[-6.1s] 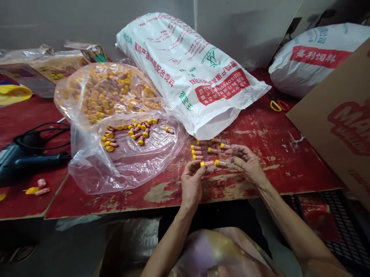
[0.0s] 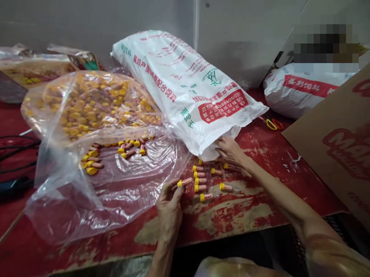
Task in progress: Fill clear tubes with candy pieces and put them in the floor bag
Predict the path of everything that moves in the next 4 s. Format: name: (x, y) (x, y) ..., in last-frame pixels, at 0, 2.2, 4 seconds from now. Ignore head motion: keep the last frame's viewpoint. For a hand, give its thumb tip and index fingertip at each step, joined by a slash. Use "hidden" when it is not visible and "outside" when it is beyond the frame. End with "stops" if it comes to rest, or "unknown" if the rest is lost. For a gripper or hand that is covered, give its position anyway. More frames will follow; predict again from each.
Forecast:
yellow and red scissors: (273, 124) (256, 129) (258, 131)
pink candy with yellow cap: hidden (185, 184) (155, 188)
left hand: (182, 185)/(176, 181) (181, 186)/(178, 182) (151, 194)/(152, 190)
right hand: (216, 149)/(214, 148) (254, 136)/(253, 134) (209, 134)/(209, 136)

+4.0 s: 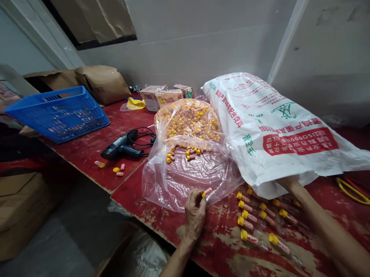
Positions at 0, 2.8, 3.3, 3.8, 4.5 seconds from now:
pink candy with yellow cap: hidden (214, 177) (213, 179) (212, 179) (267, 239)
left hand: (202, 196)/(204, 193) (215, 181)/(214, 177) (211, 181)/(214, 176) (210, 180)/(210, 174) (261, 239)/(262, 228)

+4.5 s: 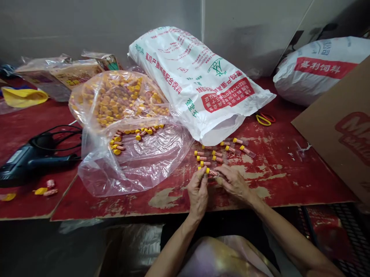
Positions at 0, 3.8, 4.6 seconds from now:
pink candy with yellow cap: hidden (169, 157) (218, 173)
left hand: (206, 174)/(207, 167) (168, 159)/(166, 156) (212, 177)/(213, 168)

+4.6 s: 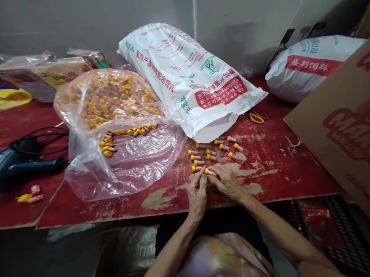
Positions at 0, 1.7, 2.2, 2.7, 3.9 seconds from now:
pink candy with yellow cap: hidden (158, 159) (156, 159) (155, 159) (193, 174)
left hand: (204, 176)/(205, 168) (154, 161)/(153, 160) (155, 161)/(156, 159) (152, 161)/(149, 159) (191, 179)/(188, 175)
right hand: (209, 176)/(205, 172) (192, 120)/(193, 118) (185, 114)/(181, 114) (203, 120)/(204, 122) (201, 173)/(207, 165)

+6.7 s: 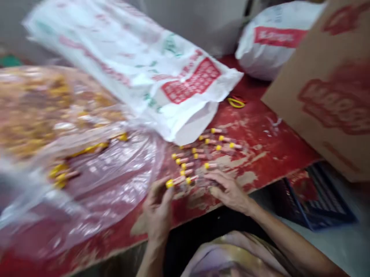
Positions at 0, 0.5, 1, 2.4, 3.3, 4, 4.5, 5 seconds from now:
yellow-capped candy tube: hidden (186, 204) (207, 219) hidden (199, 234) (193, 233) (186, 237) (186, 236)
yellow-capped candy tube: hidden (210, 167) (210, 167) (210, 167) (225, 179) (194, 214) (188, 221) (187, 218)
yellow-capped candy tube: hidden (191, 181) (191, 181) (191, 181) (191, 181) (191, 181) (206, 181) hidden
right hand: (210, 188)/(201, 177) (209, 207)/(203, 200) (214, 224)/(216, 213) (232, 180)/(234, 182) (222, 178)/(226, 178) (201, 211)/(197, 202) (206, 183)/(207, 180) (215, 175)/(221, 176)

